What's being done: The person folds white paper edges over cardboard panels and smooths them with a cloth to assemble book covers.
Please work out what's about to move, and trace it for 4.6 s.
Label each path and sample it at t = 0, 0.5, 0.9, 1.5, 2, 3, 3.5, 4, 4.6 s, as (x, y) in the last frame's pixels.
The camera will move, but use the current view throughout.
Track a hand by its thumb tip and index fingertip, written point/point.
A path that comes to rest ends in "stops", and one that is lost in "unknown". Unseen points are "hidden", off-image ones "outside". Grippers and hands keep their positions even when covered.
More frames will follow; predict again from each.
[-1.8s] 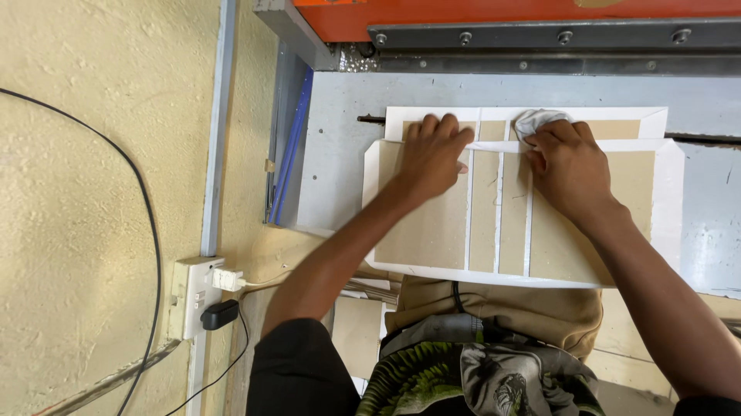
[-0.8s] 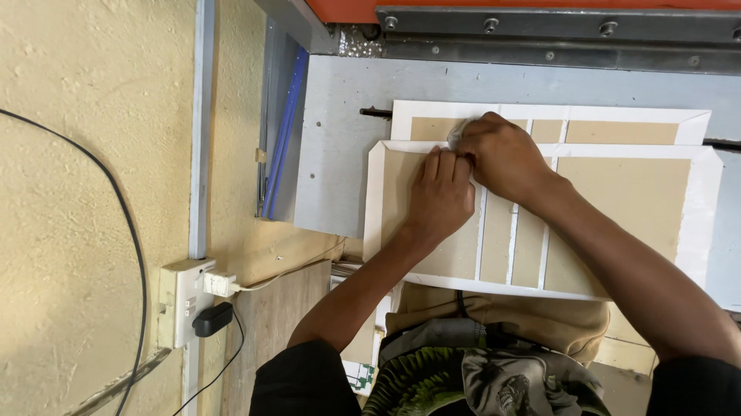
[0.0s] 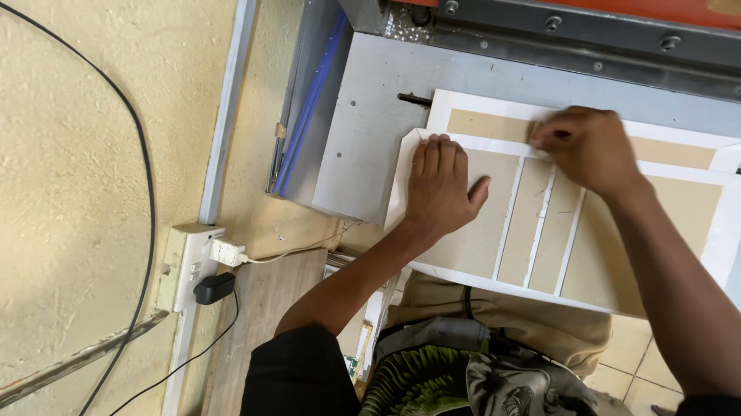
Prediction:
cardboard book cover with white paper edges: (556, 225) (557, 223) (558, 218) (557, 217) (555, 227) (552, 217) (583, 232) (643, 213) (534, 208)
white-grey cloth: (544, 134) (505, 136) (407, 134) (430, 140) (620, 155) outside stops
left hand: (488, 183)/(458, 154) (456, 187)/(460, 169) (450, 184)/(462, 177) (445, 174)/(459, 181) (452, 187)/(463, 172) (467, 267)/(463, 258) (468, 273)/(457, 286) (569, 124)/(517, 142) (628, 174)/(639, 161)
right hand: (540, 144)/(535, 148) (518, 156)/(509, 146) (416, 139)/(415, 140) (447, 141)/(435, 152) (635, 177)/(620, 166) (574, 189)/(575, 151) (628, 230)/(653, 183) (628, 336)/(635, 330) (661, 207)/(664, 162)

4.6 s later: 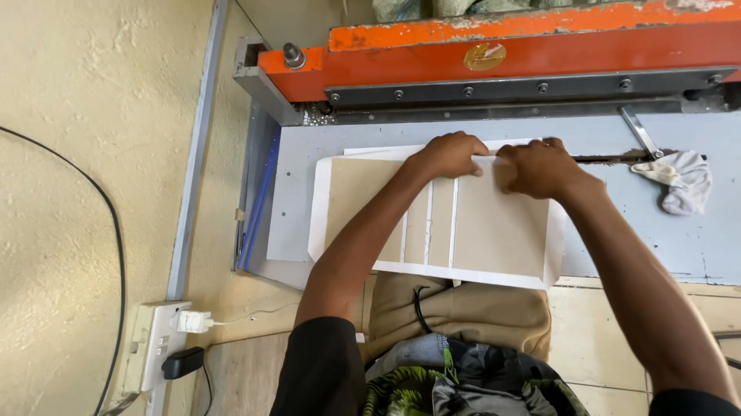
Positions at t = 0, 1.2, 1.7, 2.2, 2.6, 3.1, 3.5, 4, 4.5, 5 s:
cardboard book cover with white paper edges: (435, 220) (442, 229) (447, 221) (448, 223) (450, 223) (450, 220) (452, 220) (453, 222) stops
white-grey cloth: (680, 179) (680, 179) (680, 179) (481, 172) (500, 157) (483, 146) (524, 160) (455, 147) (530, 161) (437, 147)
left hand: (481, 177)/(487, 167) (471, 210)/(471, 178) (518, 207)/(535, 189) (514, 207)/(517, 212) (511, 207)/(514, 207) (492, 204)/(489, 194) (483, 207)/(485, 191) (469, 215)/(461, 195) (466, 214)/(455, 206) (450, 205)/(440, 169)
right hand: (515, 195)/(505, 165) (530, 227)/(540, 192) (560, 224)/(556, 206) (524, 193)/(503, 191) (519, 196)/(512, 198) (493, 184)/(489, 190) (546, 197)/(537, 201) (465, 187)/(464, 187) (550, 202)/(549, 203) (455, 186)/(453, 185)

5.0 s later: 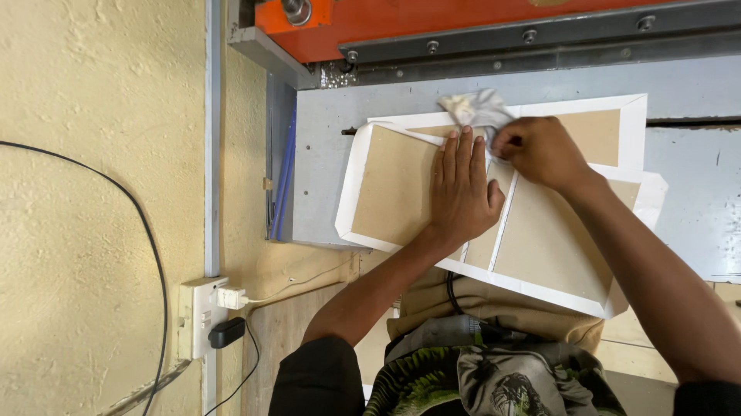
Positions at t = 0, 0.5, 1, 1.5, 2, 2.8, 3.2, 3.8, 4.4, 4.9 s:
white-grey cloth: (479, 112) (571, 114) (500, 111) (513, 115) (511, 116) (451, 103) (437, 94) (419, 111) (376, 113) (417, 134)
left hand: (493, 188)/(482, 146) (493, 190)/(476, 157) (424, 159)/(420, 138) (376, 155)/(372, 143) (408, 180)/(411, 140) (431, 177)/(410, 142) (419, 176)/(392, 148) (383, 185)/(388, 177) (387, 183)/(392, 180) (390, 184)/(392, 181)
right hand: (501, 159)/(499, 159) (568, 172)/(562, 165) (511, 171)/(501, 170) (523, 175)/(514, 171) (522, 177)/(514, 171) (465, 161)/(460, 161) (440, 153)/(438, 153) (466, 154)/(463, 167) (421, 156)/(420, 158) (507, 168)/(503, 168)

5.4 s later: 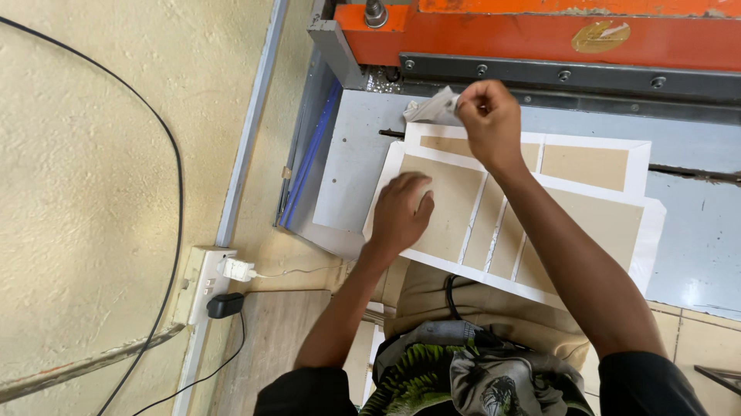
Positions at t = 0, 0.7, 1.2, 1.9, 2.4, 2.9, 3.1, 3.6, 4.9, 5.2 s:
cardboard book cover with white paper edges: (507, 226) (508, 221) (510, 227) (534, 228) (531, 232) (533, 233) (531, 234) (531, 235) (534, 232) (538, 231)
white-grey cloth: (433, 107) (533, 88) hidden hidden hidden hidden hidden hidden hidden hidden
left hand: (429, 203)/(431, 191) (431, 255)/(435, 254) (412, 269)/(422, 276) (370, 233)/(384, 220) (399, 204)/(405, 206) (401, 207)/(404, 211) (396, 215)/(401, 219) (399, 220)/(402, 221) (416, 313)/(419, 305) (420, 309)/(419, 313)
right hand: (467, 111)/(465, 109) (611, 79)/(615, 92) (623, 185)/(628, 173) (411, 184)/(412, 186) (408, 203)/(407, 203) (408, 209)/(408, 213) (402, 214)/(403, 220) (403, 217)/(401, 224) (431, 253)/(429, 247) (447, 320)/(437, 327)

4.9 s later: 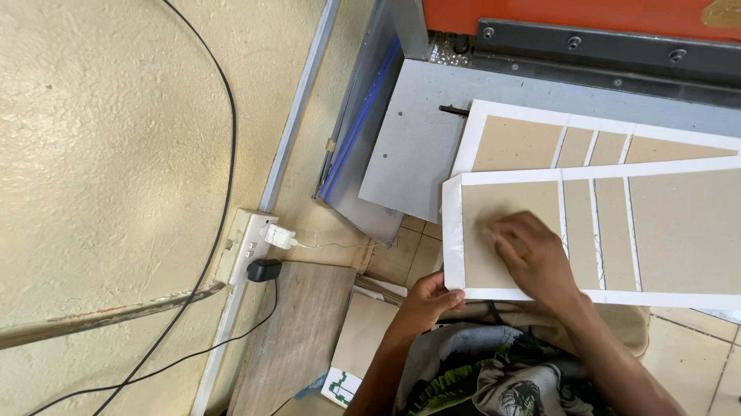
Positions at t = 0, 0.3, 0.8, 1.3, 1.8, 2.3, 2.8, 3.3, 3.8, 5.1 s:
cardboard book cover with white paper edges: (614, 233) (616, 233) (615, 235) (618, 230) (618, 230) (601, 228) (586, 215) (593, 194) (599, 194) (602, 197)
left hand: (464, 301)/(466, 294) (467, 298)/(464, 302) (465, 297)/(467, 303) (479, 304)/(470, 312) (468, 296)/(470, 305) (447, 274)/(452, 285) (437, 238)/(447, 243) (475, 230)/(451, 200) (496, 243)/(481, 191) (506, 190)/(488, 153)
right hand: (491, 242)/(488, 235) (495, 314)/(483, 319) (470, 300)/(470, 310) (475, 297)/(477, 313) (476, 295)/(476, 312) (475, 313)/(476, 324) (478, 130)/(468, 128) (504, 136)/(487, 129) (498, 131)/(484, 127) (505, 133)/(485, 131)

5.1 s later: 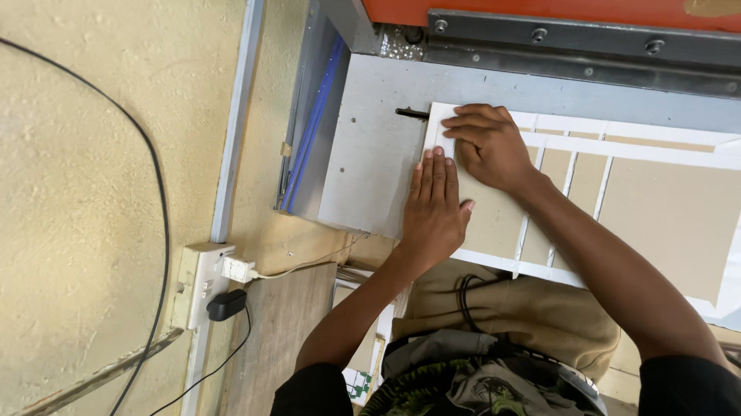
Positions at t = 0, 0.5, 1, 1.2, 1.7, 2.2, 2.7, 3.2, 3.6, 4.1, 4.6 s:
cardboard book cover with white paper edges: (577, 213) (572, 217) (562, 218) (550, 217) (548, 209) (557, 222) (570, 219) (581, 219) (584, 217) stops
white-grey cloth: hidden hidden hidden (433, 171) (401, 209) (403, 243) (521, 165) (522, 167) (524, 171) (597, 203) outside
left hand: (476, 209)/(453, 168) (518, 290)/(492, 218) (520, 288)/(495, 222) (515, 289)/(489, 230) (502, 279)/(483, 247) (507, 271)/(497, 217) (438, 262)/(430, 250) (467, 258)/(434, 217) (461, 155)/(461, 146) (434, 126)/(422, 112) (722, 181)/(718, 155)
right hand: (469, 144)/(447, 143) (714, 140)/(731, 117) (668, 149)/(671, 126) (453, 201)/(441, 175) (420, 219)/(415, 221) (411, 269)/(424, 270) (534, 190)/(537, 195) (521, 205)/(526, 199) (520, 207)/(526, 203) (656, 235)/(668, 231) outside

